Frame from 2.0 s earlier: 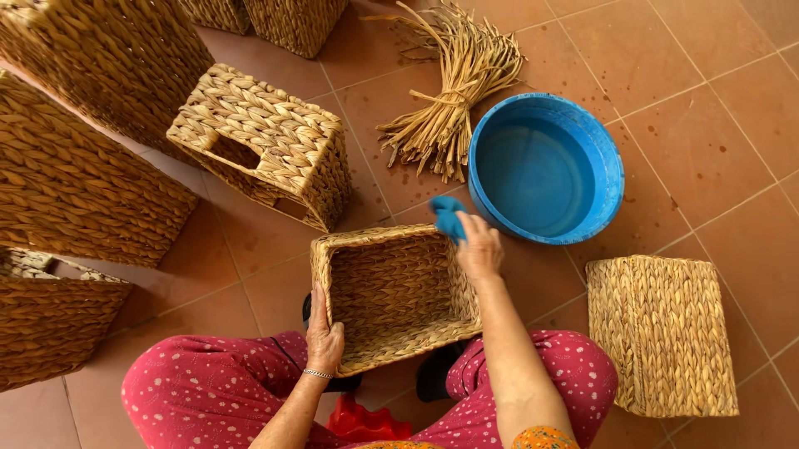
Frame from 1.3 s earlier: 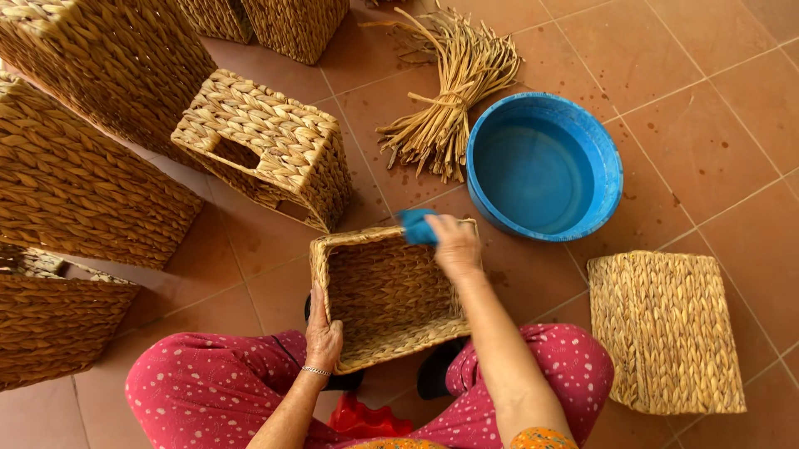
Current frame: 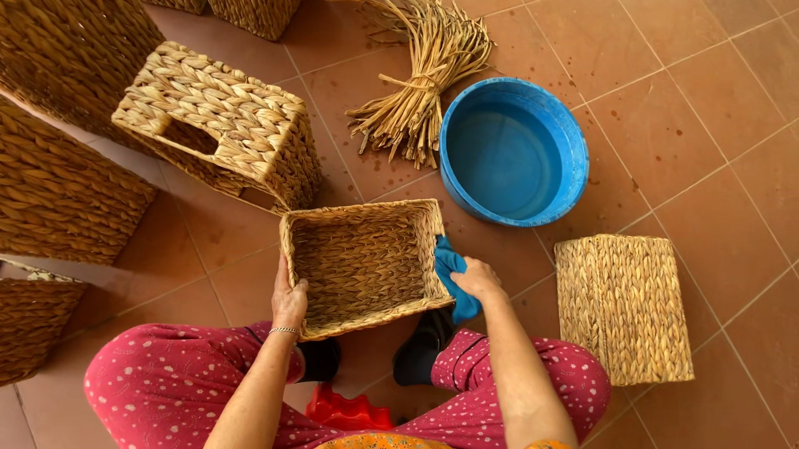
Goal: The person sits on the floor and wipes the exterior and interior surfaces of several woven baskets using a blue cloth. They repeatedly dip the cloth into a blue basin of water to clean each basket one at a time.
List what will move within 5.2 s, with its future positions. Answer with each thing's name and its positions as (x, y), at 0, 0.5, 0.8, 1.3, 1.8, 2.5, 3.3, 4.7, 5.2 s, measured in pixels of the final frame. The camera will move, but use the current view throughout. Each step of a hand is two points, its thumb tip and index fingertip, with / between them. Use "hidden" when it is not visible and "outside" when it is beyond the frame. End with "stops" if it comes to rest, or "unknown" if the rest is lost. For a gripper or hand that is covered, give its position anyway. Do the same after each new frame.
small rectangular woven basket: (365, 267) (370, 269) (368, 258) (367, 259) (369, 257) (376, 260) (380, 262) (380, 256) (373, 260)
blue cloth: (454, 277) (344, 249) (287, 261) (297, 258) (351, 302) (342, 291) (343, 294) (376, 287) (485, 269)
left hand: (305, 283)/(281, 253) (261, 279)/(291, 266) (251, 283)/(294, 264) (292, 275)/(300, 266) (294, 233)/(290, 242) (299, 228)/(291, 229) (300, 225)/(291, 231) (332, 275)/(326, 258) (424, 309)/(425, 303)
right hand: (452, 277)/(462, 262) (345, 250)/(346, 228) (285, 296)/(278, 272) (295, 266)/(296, 247) (342, 300)/(345, 281) (342, 305)/(340, 287) (342, 310)/(339, 291) (381, 280)/(383, 263) (485, 253)/(500, 242)

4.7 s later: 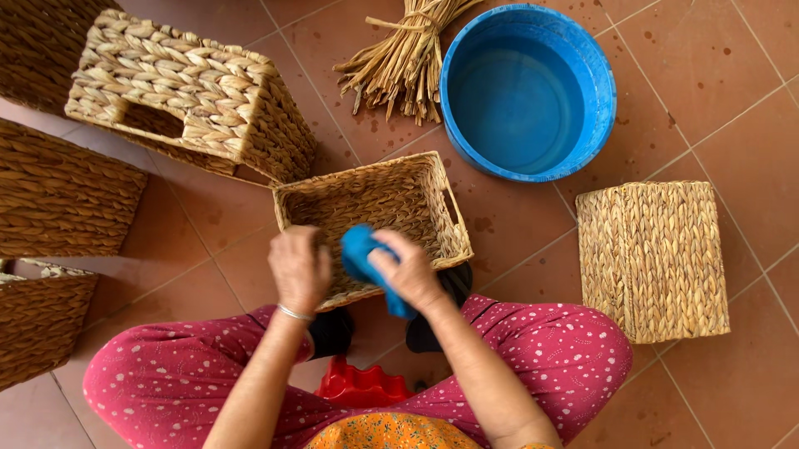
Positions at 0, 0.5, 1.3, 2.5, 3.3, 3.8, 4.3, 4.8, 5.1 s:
blue cloth: (371, 262) (491, 231) (355, 286) (457, 223) (444, 224) (438, 209) (452, 180) (440, 186) (483, 224)
left hand: (324, 251)/(315, 234) (428, 275)/(429, 268) (337, 309)/(331, 300) (349, 301)/(340, 292) (349, 299)/(341, 289) (354, 298)/(341, 289) (353, 300)/(340, 292) stops
right hand: (375, 254)/(377, 235) (490, 214)/(507, 199) (345, 312)/(351, 293) (450, 208)/(453, 190) (456, 234)/(446, 215) (438, 227)/(436, 199) (458, 189)/(462, 159) (435, 189)/(441, 159) (478, 217)/(477, 196)

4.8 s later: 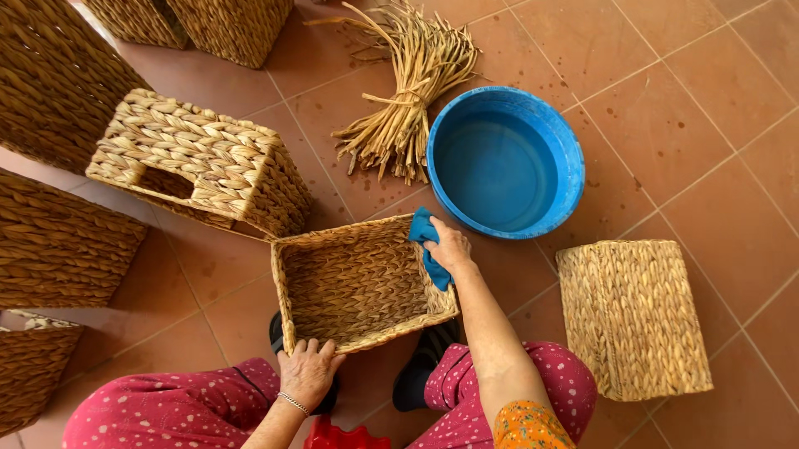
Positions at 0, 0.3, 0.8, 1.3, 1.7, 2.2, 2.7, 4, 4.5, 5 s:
small rectangular woven basket: (363, 284) (358, 285) (357, 281) (351, 282) (403, 281) (405, 273) (397, 272) (392, 275) stops
blue cloth: (428, 244) (470, 282) (473, 322) (472, 304) (494, 313) (470, 305) (461, 302) (455, 299) stops
left hand: (340, 362)/(330, 353) (338, 360)/(326, 352) (412, 307)/(414, 300) (450, 292)/(434, 285) (410, 309)/(416, 300) (361, 304)/(373, 302) (345, 306)/(357, 304) (345, 305)/(353, 307) (349, 314)/(353, 309) (356, 324)/(350, 317)
right hand: (424, 247)/(430, 219) (465, 275)/(464, 255) (467, 305)/(467, 293) (479, 292)/(492, 281) (496, 297)/(502, 283) (471, 291)/(480, 268) (463, 289)/(472, 267) (457, 289)/(468, 266) stops

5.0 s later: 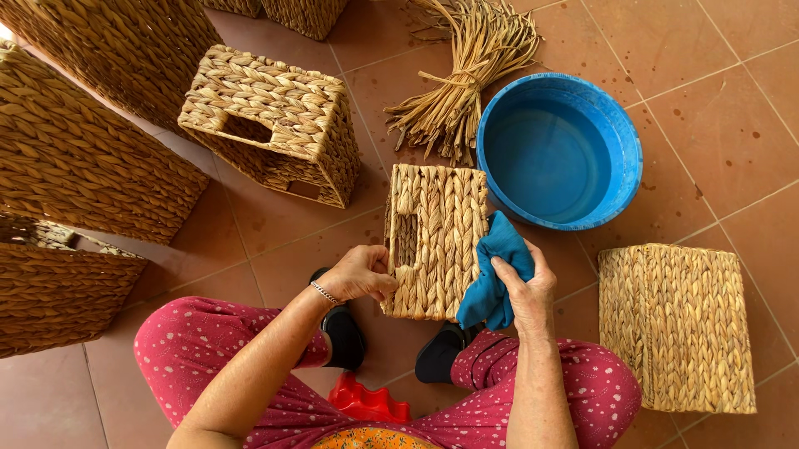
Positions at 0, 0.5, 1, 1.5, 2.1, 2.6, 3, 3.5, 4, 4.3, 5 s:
small rectangular woven basket: (436, 242) (437, 242) (438, 242) (437, 243) (435, 242) (434, 244) (432, 242) (425, 241) (421, 242) stops
blue cloth: (494, 273) (494, 273) (496, 274) (495, 274) (489, 271) (490, 273) (486, 269) (482, 264) (438, 215) (433, 203) (420, 201)
left hand: (397, 283)/(391, 277) (386, 273)/(391, 271) (390, 275)/(388, 277) (396, 280)/(390, 278) (393, 278)/(383, 277) (391, 281)/(389, 283) (396, 280)/(387, 281) (388, 276)/(385, 279) (393, 261)/(400, 270) (384, 260)/(395, 268) (378, 254)/(393, 268)
right hand: (497, 261)/(512, 240) (496, 261)/(512, 239) (497, 262)/(512, 240) (495, 262)/(511, 240) (488, 260)/(505, 238) (489, 261)/(506, 240) (487, 260)/(504, 238) (477, 270)/(495, 236) (429, 243)/(439, 212) (415, 228)/(426, 193) (405, 227)/(415, 183)

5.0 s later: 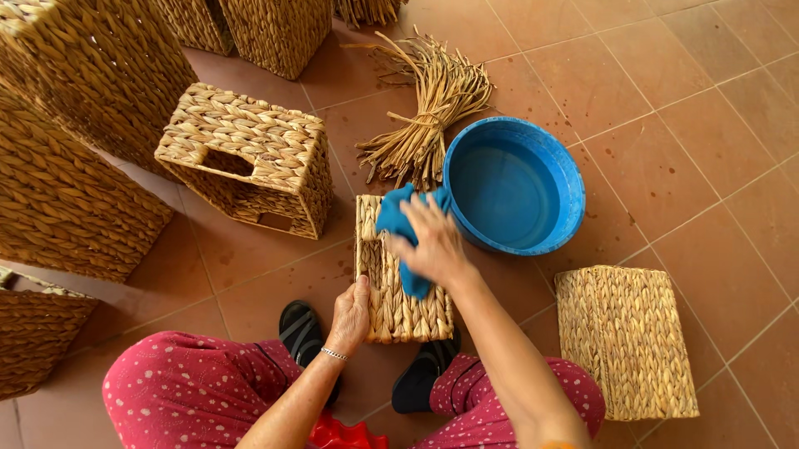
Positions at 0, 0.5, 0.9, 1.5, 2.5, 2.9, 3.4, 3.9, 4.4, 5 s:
small rectangular woven basket: (403, 268) (408, 270) (405, 259) (412, 274) (456, 319) (444, 318) (430, 309) (435, 314) (440, 326) (443, 328)
blue cloth: (407, 224) (421, 228) (410, 317) (423, 225) (547, 362) (539, 361) (438, 351) (461, 378) (442, 277) (404, 268)
left hand: (363, 276)/(377, 289) (373, 277)/(381, 294) (369, 274)/(386, 291) (379, 281)/(392, 295) (453, 348)/(457, 320) (376, 318)/(368, 311) (370, 312)/(365, 309) (374, 329)/(366, 307) (373, 340)/(366, 310) (373, 343)/(365, 312)
right hand: (393, 248)/(402, 207) (412, 248)/(416, 218) (415, 353)/(403, 311) (413, 246)/(418, 219) (546, 343)/(544, 338) (541, 346)/(546, 344) (425, 382)/(430, 364) (467, 377)/(471, 360) (439, 291)/(438, 277) (407, 280)/(398, 255)

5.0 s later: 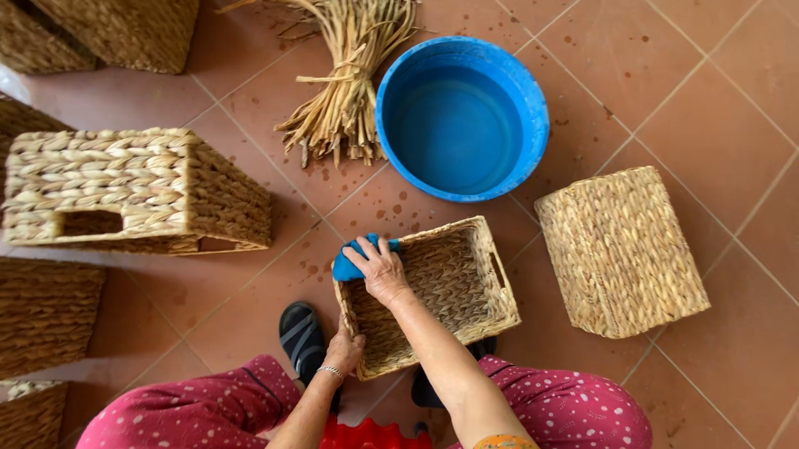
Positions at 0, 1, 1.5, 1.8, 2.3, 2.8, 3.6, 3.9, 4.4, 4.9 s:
small rectangular woven basket: (427, 296) (424, 294) (424, 294) (423, 294) (418, 295) (425, 292) (429, 294) (422, 286) (423, 297) (423, 311)
blue cloth: (357, 257) (404, 261) (437, 302) (431, 304) (406, 310) (335, 302) (336, 301) (364, 368) (474, 324) (475, 315)
left hand: (360, 335)/(342, 306) (364, 332)/(344, 305) (391, 243)/(388, 238) (399, 243)/(393, 241) (395, 247)/(397, 235) (323, 303)/(343, 301) (305, 294)/(337, 292) (342, 306)/(333, 299) (352, 318)/(345, 293) (334, 345)/(323, 299)
right hand: (366, 268)/(345, 247) (413, 260)/(415, 237) (445, 290)/(451, 273) (435, 292)/(441, 277) (411, 301)/(413, 282) (332, 312)/(334, 278) (342, 334)/(334, 309) (372, 387)/(356, 372) (463, 322)/(471, 292) (505, 287)/(491, 271)

